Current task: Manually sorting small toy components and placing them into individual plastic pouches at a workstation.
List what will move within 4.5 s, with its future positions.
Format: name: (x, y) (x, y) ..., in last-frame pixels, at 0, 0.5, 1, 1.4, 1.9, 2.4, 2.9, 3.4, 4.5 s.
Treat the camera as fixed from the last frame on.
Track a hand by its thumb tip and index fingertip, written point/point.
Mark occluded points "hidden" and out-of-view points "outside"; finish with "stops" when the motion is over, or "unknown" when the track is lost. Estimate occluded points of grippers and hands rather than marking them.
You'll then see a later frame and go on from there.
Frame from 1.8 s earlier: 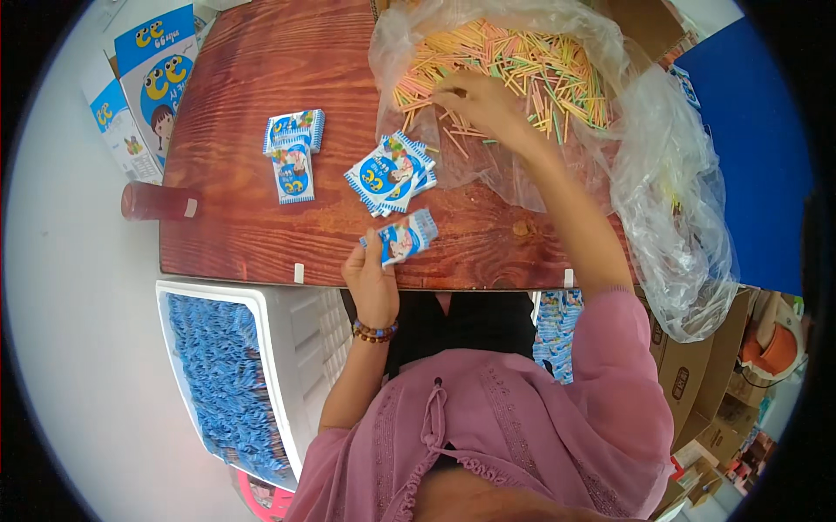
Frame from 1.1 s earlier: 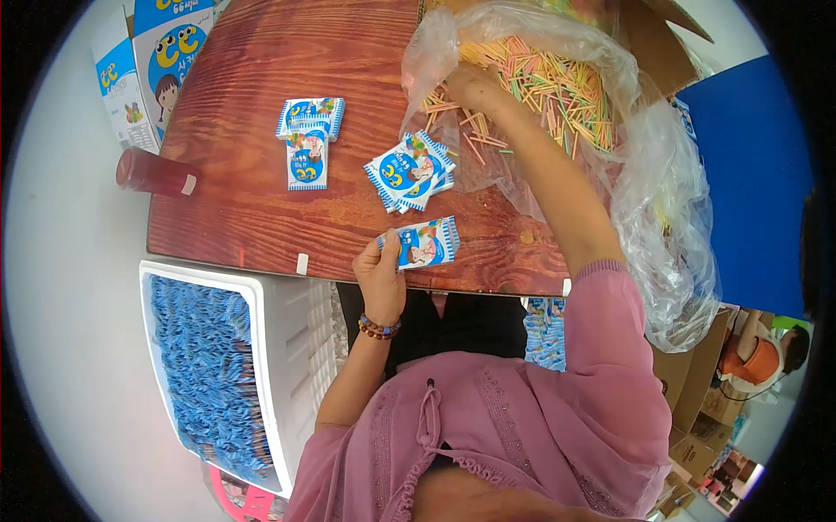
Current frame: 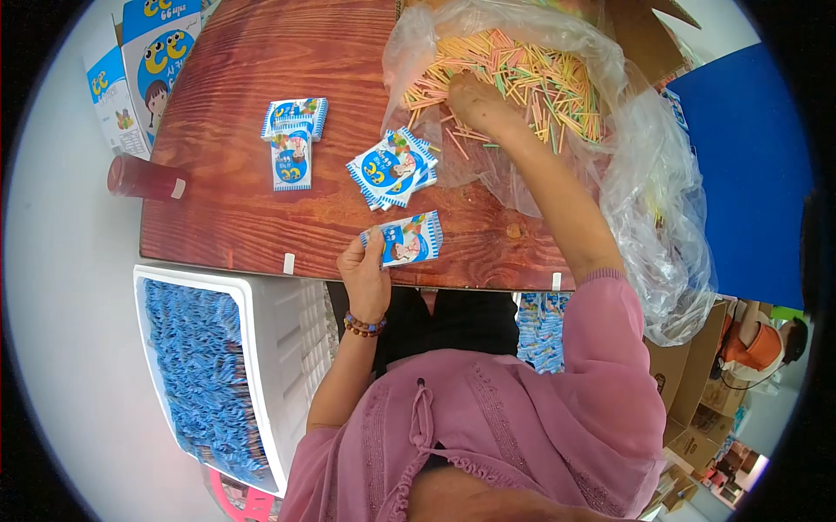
blue and white printed pouch: (406, 240) (405, 240) (403, 239) (401, 239) (404, 239) (403, 238) (398, 213) (393, 196) (349, 200)
bunch of thin colored sticks: (456, 78) (491, 63) (496, 98) (496, 100) (493, 107) (503, 114) (518, 125) (455, 164) hidden
right hand: (455, 91)/(456, 90) (477, 83)/(469, 78) (484, 105)/(481, 99) (488, 111)/(489, 110) (489, 114)/(497, 106) (492, 117)/(494, 109) (514, 116)/(498, 106) (467, 154)/(450, 131) (381, 186)/(378, 156)

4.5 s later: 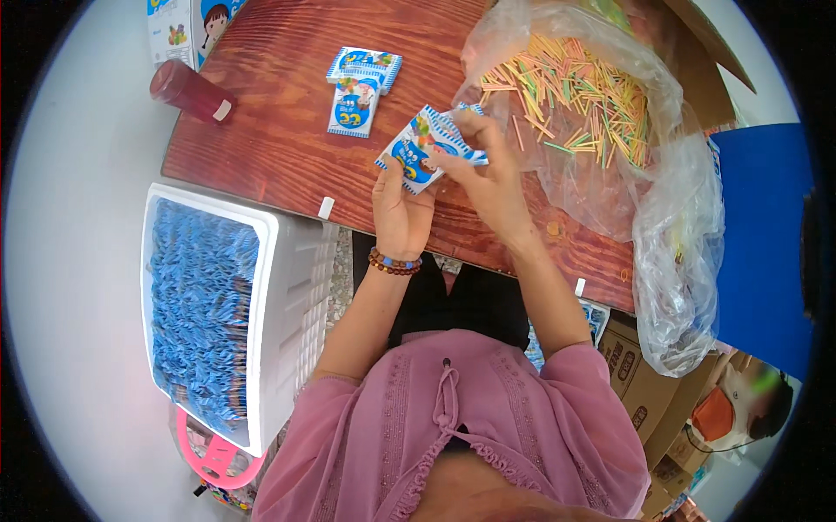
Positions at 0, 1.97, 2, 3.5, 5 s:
blue and white printed pouch: (415, 154) (355, 113) stops
blue and white printed pouch: hidden (427, 121) (427, 121) (467, 184) (472, 199)
left hand: (386, 157)/(409, 139) (397, 129)/(398, 137) (396, 131)/(399, 138) (448, 182)/(451, 174) (434, 188)/(449, 189)
right hand: (453, 148)/(454, 120) (472, 150)/(489, 113) (475, 148)/(492, 113) (485, 187)/(479, 178) (526, 196)/(517, 195)

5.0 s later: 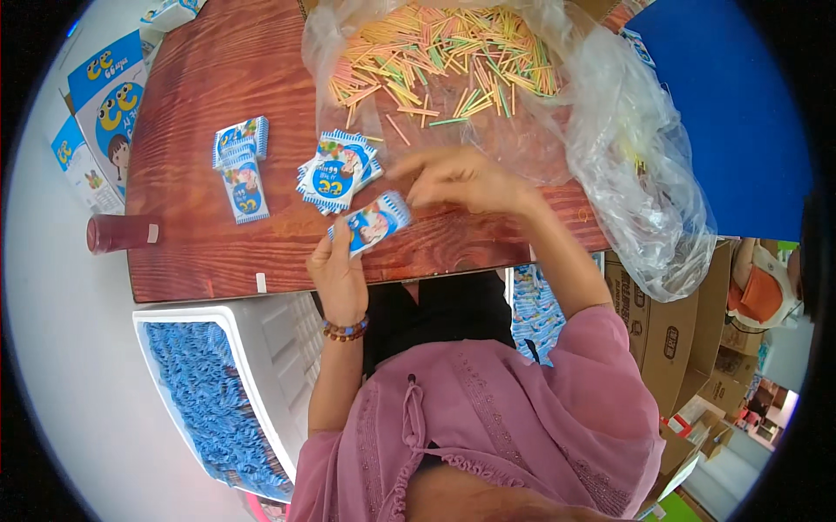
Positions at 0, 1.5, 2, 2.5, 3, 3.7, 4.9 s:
blue and white printed pouch: (371, 223) (371, 242) (369, 242) (369, 241) (368, 240) (360, 216) (363, 184)
bunch of thin colored sticks: hidden (427, 49) (418, 60) (423, 52) (462, 63) (476, 75) (385, 166)
left hand: (337, 226)/(354, 219) (340, 249)/(349, 245) (340, 249)/(345, 240) (341, 249)/(346, 239) (341, 247)/(345, 242) (323, 219)/(343, 210) (333, 188)/(349, 166)
right hand: (424, 195)/(417, 196) (430, 60)/(439, 58) (417, 67)/(431, 61) (418, 62)/(430, 63) (446, 63)/(442, 62) (469, 63)/(457, 60) (404, 150)/(379, 91)

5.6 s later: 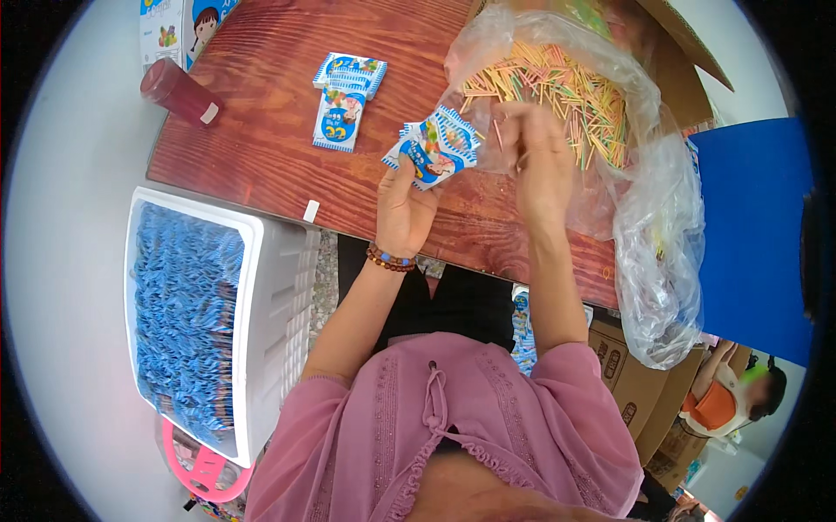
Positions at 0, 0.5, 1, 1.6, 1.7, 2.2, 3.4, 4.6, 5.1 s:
blue and white printed pouch: (426, 157) (376, 152) (338, 121) (333, 126) stops
blue and white printed pouch: (439, 141) (439, 141) (439, 141) (430, 134) (426, 125) (444, 157) (447, 178) (440, 182) (446, 188)
left hand: (403, 157)/(418, 138) (376, 158)/(376, 146) (329, 150)/(307, 134) (416, 143)/(395, 139) (412, 140)/(395, 140) (419, 153)/(413, 153) (409, 167)/(427, 164) (407, 174)/(421, 172) (417, 177)/(436, 178)
right hand: (525, 120)/(504, 106) (398, 140)/(399, 145) (353, 101)/(370, 98) (458, 155)/(472, 140) (458, 158)/(472, 141) (482, 141)/(474, 139) (486, 164)/(482, 173) (487, 190)/(476, 175) (460, 215)/(455, 206)

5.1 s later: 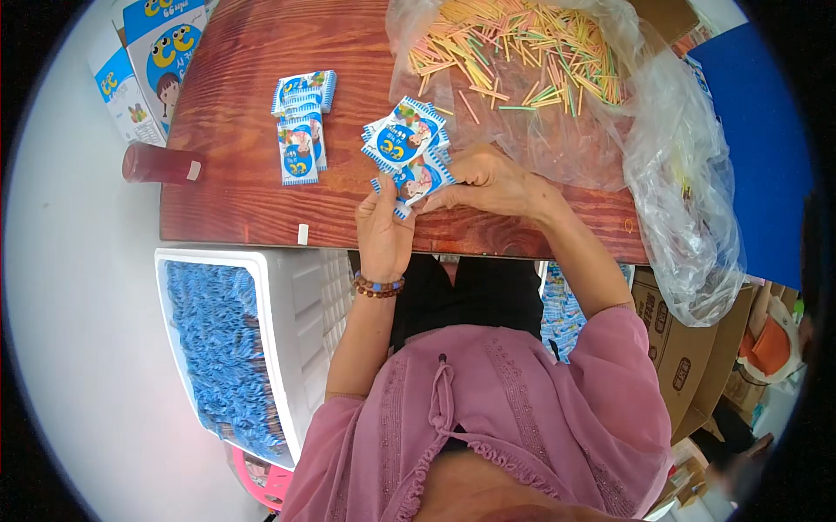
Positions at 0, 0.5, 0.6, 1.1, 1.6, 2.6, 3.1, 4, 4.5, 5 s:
blue and white printed pouch: (417, 181) (402, 202) (402, 208) (409, 208) (412, 209) (412, 206) (415, 203) (414, 202) (423, 158) (424, 136)
bunch of thin colored sticks: hidden hidden hidden hidden hidden (484, 13) (515, 42) (515, 67) (533, 76) (487, 93)
left hand: (387, 179)/(406, 174) (372, 208)/(383, 202) (376, 213)/(384, 208) (382, 214)/(388, 207) (385, 215)/(391, 214) (388, 212)/(394, 211) (388, 208)/(392, 202) (388, 207)/(393, 204) (382, 159)/(404, 157) (395, 141)/(409, 137)
right hand: (438, 206)/(433, 197) (483, 71)/(483, 68) (478, 52)/(480, 52) (461, 25)/(467, 25) (442, 10)/outside (482, 27)/(481, 22) (506, 50)/(509, 45) (508, 71)/(506, 71) (543, 57)/(519, 48) (511, 79)/(476, 54)

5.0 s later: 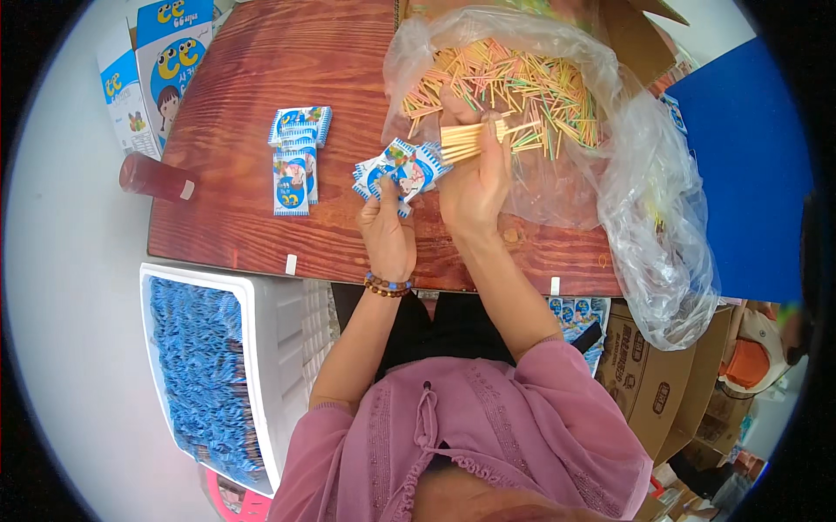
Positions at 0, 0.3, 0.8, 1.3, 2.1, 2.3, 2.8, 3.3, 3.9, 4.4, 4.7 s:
blue and white printed pouch: (411, 176) (407, 180) (411, 179) (362, 170) (314, 201) (293, 188) stops
blue and white printed pouch: (383, 168) (383, 168) (383, 168) (383, 168) (383, 168) (383, 168) (383, 168) (387, 168) (391, 187) (387, 203) (391, 203)
bunch of thin colored sticks: (473, 138) (455, 159) (451, 153) (378, 136) hidden hidden hidden hidden hidden hidden hidden
left hand: (384, 180)/(397, 177) (383, 181)/(394, 174) (385, 179)/(395, 169) (344, 186)/(361, 164) (320, 202)/(318, 194) (289, 205)/(270, 192) (352, 198)/(329, 187) (369, 180)/(355, 182) (359, 179)/(368, 175) (348, 191)/(361, 187) (372, 197)/(377, 189)
right hand: (495, 126)/(465, 102) (473, 152)/(457, 132) (454, 144)/(436, 138) (405, 147)/(394, 140) (330, 162)/(348, 169) (307, 160)/(324, 167) (443, 132)/(449, 123) (429, 170)/(434, 155) (417, 172)/(412, 169) (416, 190)/(409, 182) (419, 188)/(413, 186)

